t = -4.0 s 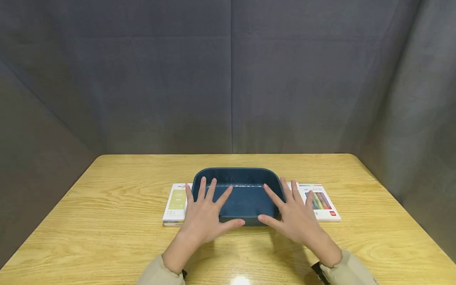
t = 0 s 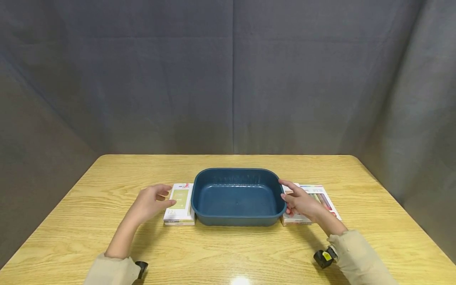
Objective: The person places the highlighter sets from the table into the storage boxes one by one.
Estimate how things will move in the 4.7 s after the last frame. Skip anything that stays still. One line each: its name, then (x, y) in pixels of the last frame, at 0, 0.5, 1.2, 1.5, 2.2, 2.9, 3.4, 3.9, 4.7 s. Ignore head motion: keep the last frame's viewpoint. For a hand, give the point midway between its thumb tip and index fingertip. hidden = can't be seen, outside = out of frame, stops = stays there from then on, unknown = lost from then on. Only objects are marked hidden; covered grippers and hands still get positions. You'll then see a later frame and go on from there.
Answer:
white highlighter box with yellow-green label: (180, 203) (180, 203) (180, 203) (180, 203) (180, 202) (180, 199) (180, 198) (177, 187) (182, 173)
left hand: (178, 191) (177, 199) (179, 207) (179, 205) (174, 195) (179, 188) (179, 186) (177, 177) (177, 166)

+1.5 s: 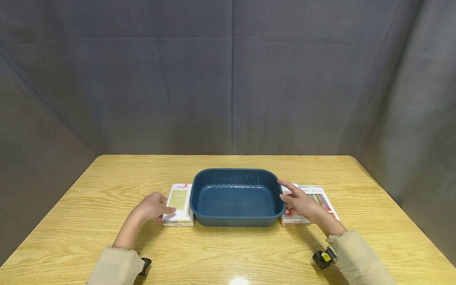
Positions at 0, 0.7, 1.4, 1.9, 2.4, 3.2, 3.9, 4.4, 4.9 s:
white highlighter box with yellow-green label: (179, 203) (178, 202) (179, 200) (179, 198) (176, 188) (181, 173) (196, 179) (203, 183) (210, 187)
left hand: (178, 206) (173, 196) (178, 188) (178, 187) (176, 177) (176, 167) (192, 169) (200, 173) (208, 178)

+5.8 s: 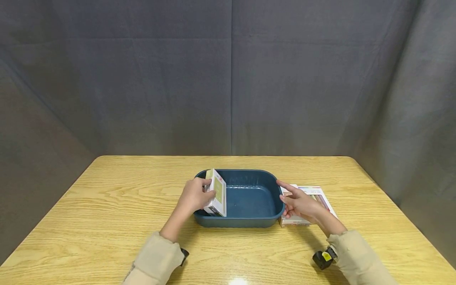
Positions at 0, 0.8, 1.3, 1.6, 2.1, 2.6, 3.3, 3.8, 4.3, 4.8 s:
left hand: (215, 183) (211, 190) (209, 192) (210, 192) (210, 183) (203, 185) (200, 187) stops
right hand: (276, 186) (276, 186) (276, 186) (276, 186) (276, 186) (276, 186) (282, 188) (296, 187) (310, 188) (318, 188)

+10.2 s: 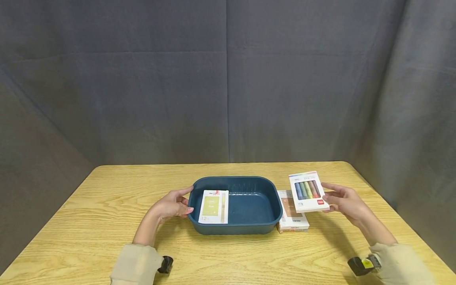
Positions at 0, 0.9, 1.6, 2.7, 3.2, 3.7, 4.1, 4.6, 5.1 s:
white box of multicolored highlighters: (309, 192) (296, 192) (285, 190) (268, 200) (265, 201) (264, 201) (260, 201) (259, 201) (255, 204)
right hand: (318, 188) (306, 187) (297, 186) (276, 193) (271, 195) (268, 195) (264, 197) (263, 198) (263, 205)

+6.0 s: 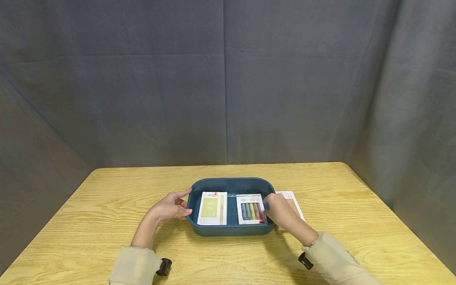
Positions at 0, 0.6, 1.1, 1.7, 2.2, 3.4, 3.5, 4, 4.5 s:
right hand: (263, 206) (265, 196) (274, 192) (286, 194) (290, 199) (293, 205) stops

